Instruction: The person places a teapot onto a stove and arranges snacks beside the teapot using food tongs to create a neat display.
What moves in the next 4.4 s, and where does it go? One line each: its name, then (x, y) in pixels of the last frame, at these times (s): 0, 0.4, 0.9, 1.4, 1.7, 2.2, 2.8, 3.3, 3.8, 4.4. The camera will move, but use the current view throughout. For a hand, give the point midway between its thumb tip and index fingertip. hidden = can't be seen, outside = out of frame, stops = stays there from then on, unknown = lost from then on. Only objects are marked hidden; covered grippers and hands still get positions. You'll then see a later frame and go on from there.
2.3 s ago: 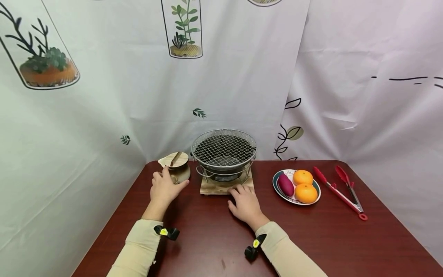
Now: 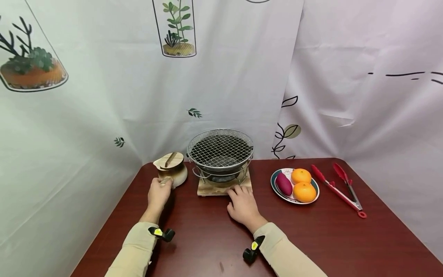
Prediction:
brown and cream ceramic teapot with wooden lid: (172, 169) (172, 167) (171, 161) (168, 155) (167, 151) (170, 141) (170, 132) (178, 127) (189, 124) (202, 124)
left hand: (162, 181) (161, 179) (159, 173) (156, 167) (155, 162) (157, 152) (158, 143) (166, 138) (177, 134) (190, 133)

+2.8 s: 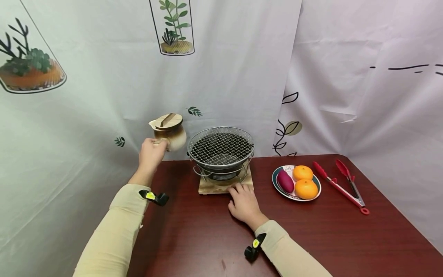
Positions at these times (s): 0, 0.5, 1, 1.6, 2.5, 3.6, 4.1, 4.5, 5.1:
brown and cream ceramic teapot with wooden lid: (169, 132) (177, 126) (188, 123) (201, 123) (213, 123) (219, 123) stops
left hand: (158, 143) (166, 137) (177, 133) (189, 132) (201, 132) (205, 131) (202, 129) (200, 128) (197, 128)

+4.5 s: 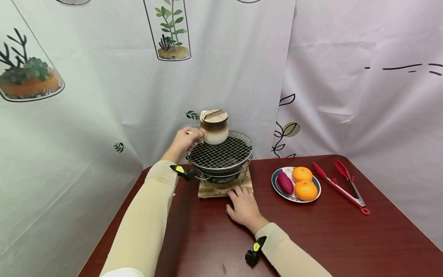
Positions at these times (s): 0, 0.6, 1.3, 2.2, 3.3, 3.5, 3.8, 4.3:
left hand: (198, 132) (195, 131) (187, 124) (185, 139) (193, 170) (195, 174) (198, 181) (212, 195)
right hand: (224, 201) (224, 201) (225, 200) (238, 198) stops

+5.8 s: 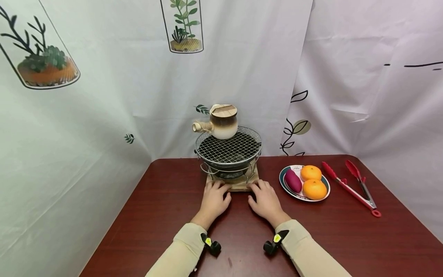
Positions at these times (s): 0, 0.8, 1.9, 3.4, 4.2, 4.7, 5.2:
red food tongs: (355, 189) (355, 189) (355, 189) (355, 189) (355, 189) (345, 182) (346, 181)
right hand: (246, 193) (249, 191) (278, 183) (345, 176) (359, 179) (358, 183) (357, 186)

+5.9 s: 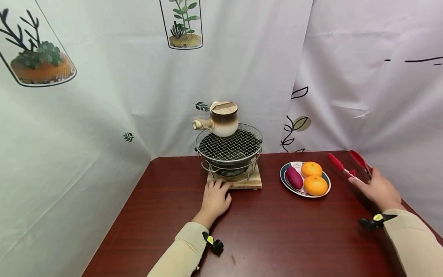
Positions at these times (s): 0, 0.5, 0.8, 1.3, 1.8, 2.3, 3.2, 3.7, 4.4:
red food tongs: (357, 173) (357, 171) (356, 171) (355, 178) (354, 185) (349, 190) (345, 195) (343, 193) (345, 191)
right hand: (365, 178) (367, 174) (365, 174) (366, 179) (363, 187) (356, 193) (351, 197) (349, 197) (351, 192)

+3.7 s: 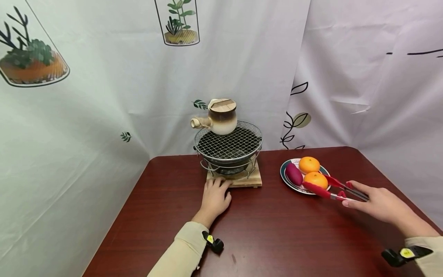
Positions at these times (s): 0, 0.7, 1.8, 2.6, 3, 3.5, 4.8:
red food tongs: (345, 192) (346, 188) (338, 171) (333, 160) (329, 153) (325, 149) (308, 139)
orange: (316, 182) (317, 178) (310, 163) (306, 151) (301, 145) (298, 140) (281, 129)
right hand: (350, 194) (352, 189) (343, 173) (340, 161) (334, 155) (330, 151) (311, 138)

